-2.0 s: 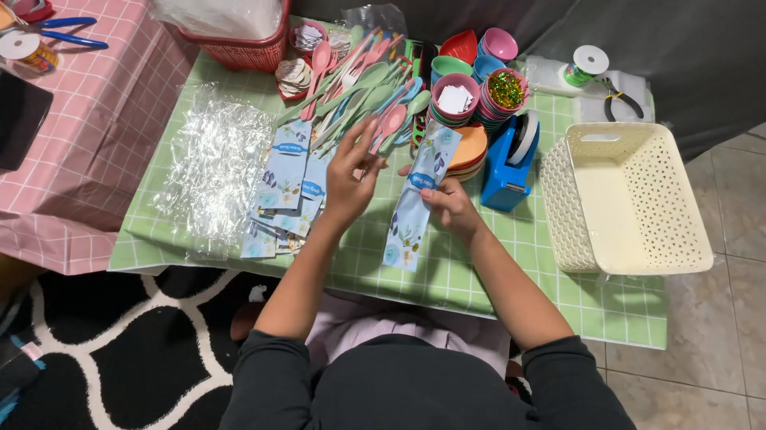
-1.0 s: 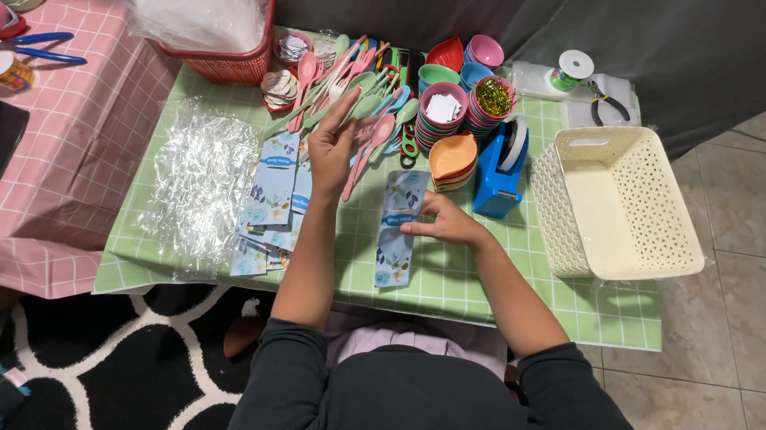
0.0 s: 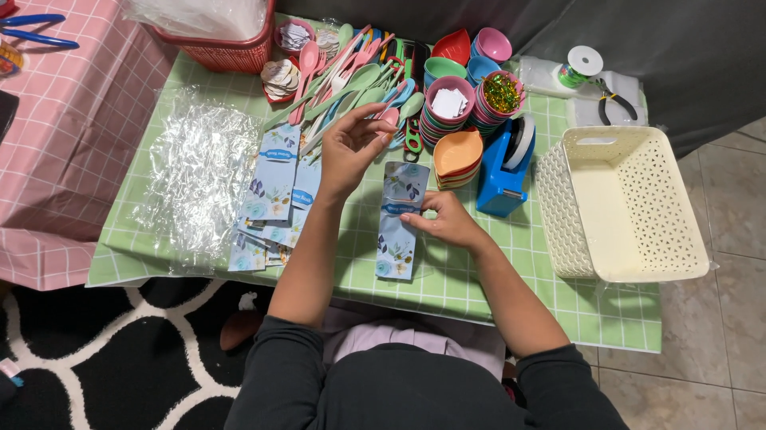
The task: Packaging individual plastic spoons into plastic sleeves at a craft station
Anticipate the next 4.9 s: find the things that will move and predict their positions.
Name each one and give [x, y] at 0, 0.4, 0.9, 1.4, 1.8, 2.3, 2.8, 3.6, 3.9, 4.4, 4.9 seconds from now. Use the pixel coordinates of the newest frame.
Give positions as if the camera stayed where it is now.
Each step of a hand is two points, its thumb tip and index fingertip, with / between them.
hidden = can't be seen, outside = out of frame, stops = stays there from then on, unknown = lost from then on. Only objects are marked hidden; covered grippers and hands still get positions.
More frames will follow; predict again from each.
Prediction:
blue floral backing card: [400, 221] [413, 197] [426, 188] [440, 188] [434, 246] [478, 161] [440, 175] [434, 186] [432, 192] [465, 175] [502, 163]
clear plastic sleeve: hidden hidden hidden [398, 157] [360, 217] hidden hidden hidden hidden [406, 163] [419, 175]
left hand: [395, 137]/[384, 102] [381, 126]/[369, 94] [401, 145]/[387, 95] [384, 149]/[399, 140] [406, 195]/[406, 194] [416, 152]/[412, 152] [432, 168]/[423, 173] [424, 164]/[414, 177] [424, 157]/[417, 171] [408, 144]/[412, 140] [419, 153]/[423, 142]
right hand: [401, 218]/[403, 220] [414, 196]/[411, 191] [425, 182]/[426, 189] [443, 186]/[439, 187] [420, 235]/[431, 240] [466, 172]/[464, 152] [444, 171]/[439, 172] [442, 174]/[440, 185] [439, 171]/[446, 192] [481, 152]/[471, 162] [520, 144]/[507, 148]

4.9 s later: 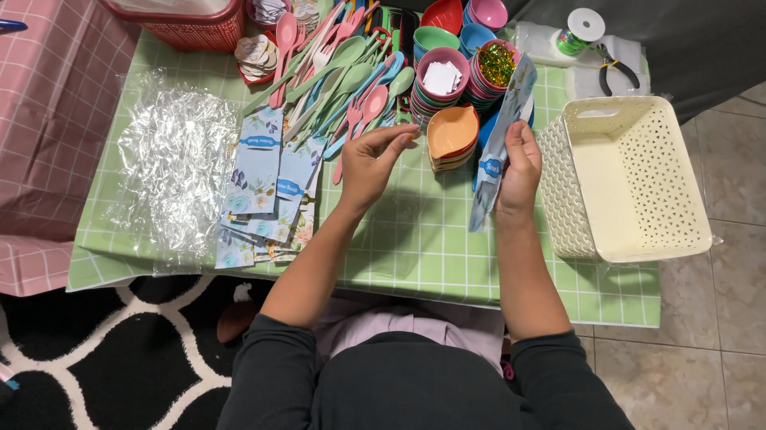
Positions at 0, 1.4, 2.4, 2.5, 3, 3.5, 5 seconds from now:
blue floral backing card: [502, 143] [560, 130] [566, 131] [560, 133] [568, 132] [556, 138] [533, 127]
clear plastic sleeve: [413, 161] [426, 207] [429, 207] [429, 207] [428, 209] [428, 211] [419, 220]
left hand: [412, 137]/[416, 125] [444, 174]/[435, 125] [441, 170]/[435, 131] [442, 170]/[436, 135] [439, 163]/[433, 138] [438, 167]/[430, 169] [439, 171]/[435, 166]
right hand: [521, 123]/[507, 127] [555, 129]/[555, 124] [559, 128]/[562, 122] [554, 132]/[554, 126] [561, 130]/[561, 122] [547, 136]/[552, 126] [521, 130]/[530, 124]

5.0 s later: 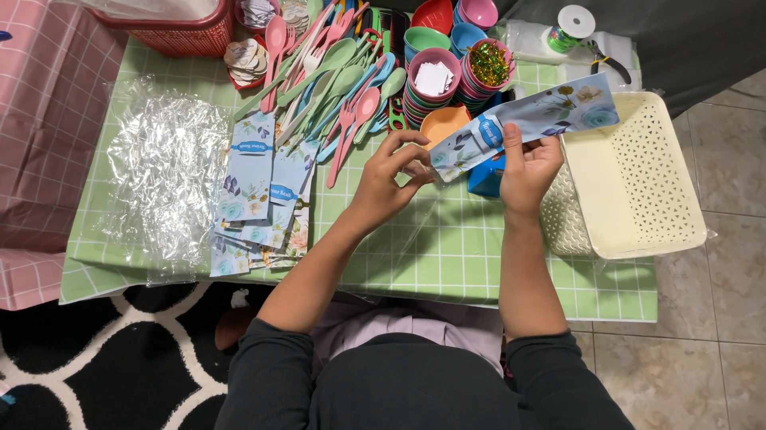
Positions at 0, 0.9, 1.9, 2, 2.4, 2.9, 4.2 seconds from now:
blue floral backing card: [524, 124] [485, 126] [451, 141] [450, 140] [433, 144] [376, 141] [383, 205]
clear plastic sleeve: [413, 221] [402, 231] [406, 230] [406, 228] [410, 211] [381, 199] [402, 236]
left hand: [431, 172]/[427, 166] [426, 161]/[423, 125] [433, 160]/[425, 118] [429, 157]/[413, 111] [429, 134]/[410, 94] [367, 92]/[356, 43] [343, 130]/[337, 120]
right hand: [513, 128]/[522, 121] [479, 140]/[486, 138] [456, 143]/[451, 150] [480, 127]/[467, 145] [459, 124]/[463, 122] [392, 143]/[397, 108] [386, 185]/[375, 154]

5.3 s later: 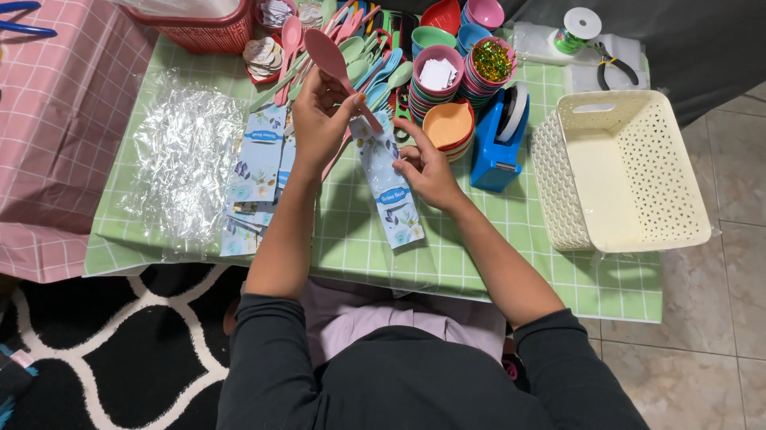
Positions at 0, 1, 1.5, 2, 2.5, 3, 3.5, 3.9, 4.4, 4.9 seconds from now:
blue floral backing card: [387, 179] [389, 169] [383, 163] [383, 160] [384, 161] [380, 188] [388, 193] [385, 178] [383, 173] [388, 165]
clear plastic sleeve: [396, 213] [396, 201] [386, 197] [389, 194] [390, 195] [396, 217] [405, 220] [399, 207] [396, 201] [399, 195]
pink plastic spoon: [342, 79] [374, 112] [373, 122] [378, 131] [381, 158] [379, 191] [387, 197] [386, 180] [386, 177] [391, 170]
pink plastic fork: hidden hidden hidden hidden hidden [347, 137] [342, 131] [326, 93] [342, 106] [356, 124]
left hand: [362, 93]/[349, 85] [379, 110]/[372, 89] [372, 109]/[364, 85] [370, 107]/[377, 102] [370, 109]/[378, 111] [333, 138]/[334, 133] [331, 146]/[334, 141] [327, 96]/[325, 96] [341, 99]/[315, 63] [347, 99]/[339, 84]
right hand: [393, 162]/[395, 121] [397, 155]/[401, 118] [389, 176]/[398, 118] [393, 171]/[395, 119] [394, 172]/[393, 121] [390, 188]/[371, 166] [398, 193]/[375, 173] [396, 176]/[386, 128] [396, 173]/[395, 118] [398, 167]/[388, 132]

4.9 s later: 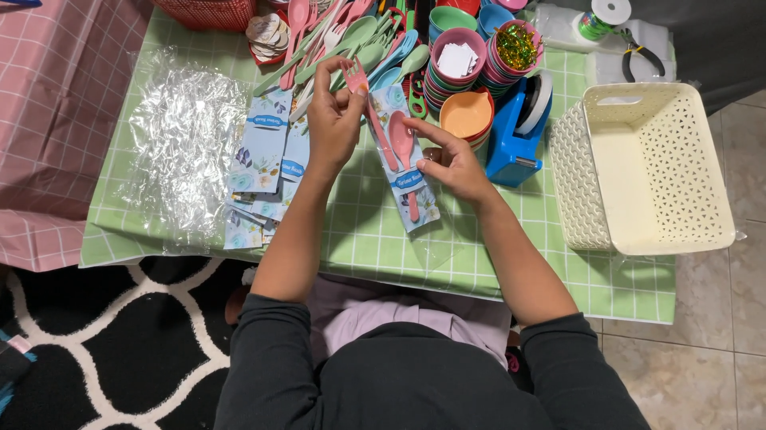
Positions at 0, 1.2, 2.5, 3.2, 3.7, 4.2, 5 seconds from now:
blue floral backing card: [403, 159] [408, 157] [401, 151] [382, 162] [383, 166] [389, 159] [389, 161]
clear plastic sleeve: [414, 191] [421, 188] [413, 182] [397, 189] [398, 191] [403, 187] [403, 188]
pink plastic fork: [371, 113] [394, 143] [400, 171] [386, 181] [385, 183] [391, 177] [389, 177]
pink plastic chopsticks: hidden hidden hidden hidden hidden [305, 8] [314, 36]
left hand: [362, 86]/[354, 69] [366, 98]/[376, 91] [381, 106]/[380, 108] [284, 55]/[297, 52] [299, 17]/[304, 11] [292, 20]/[288, 6] [334, 96]/[320, 67]
right hand: [415, 160]/[405, 123] [422, 156]/[411, 115] [408, 151]/[407, 121] [396, 162]/[390, 135] [394, 164]/[388, 138] [400, 158]/[395, 132] [399, 158]/[398, 132]

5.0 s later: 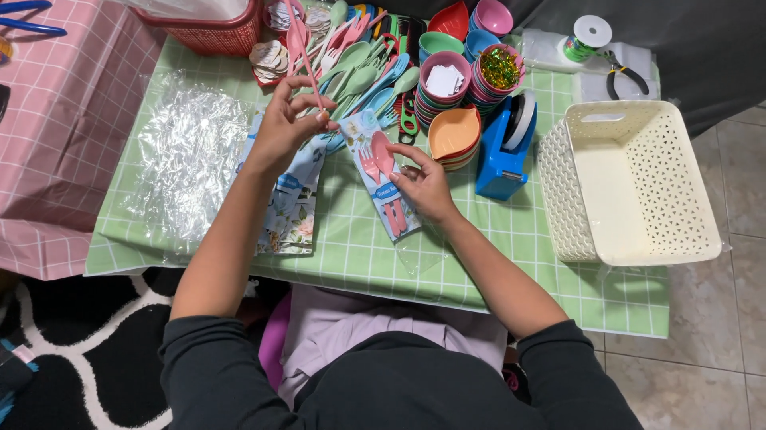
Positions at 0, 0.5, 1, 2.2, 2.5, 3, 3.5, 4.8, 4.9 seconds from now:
pink plastic chopsticks: [308, 62] [300, 66] [324, 85] [337, 103] [335, 101] [346, 115] [348, 120] [375, 162] [374, 163]
left hand: [327, 116]/[314, 89] [328, 102]/[333, 98] [337, 91]/[344, 107] [345, 98]/[343, 114] [339, 89]/[338, 97] [351, 106]/[336, 89] [353, 111]/[333, 100] [353, 102]/[361, 95] [353, 106]/[362, 99]
right hand: [388, 173]/[387, 148] [386, 175]/[387, 145] [391, 172]/[391, 144] [394, 169]/[392, 143] [393, 171]/[390, 144] [395, 168]/[394, 143] [391, 174]/[392, 140] [392, 172]/[396, 136] [393, 172]/[396, 135]

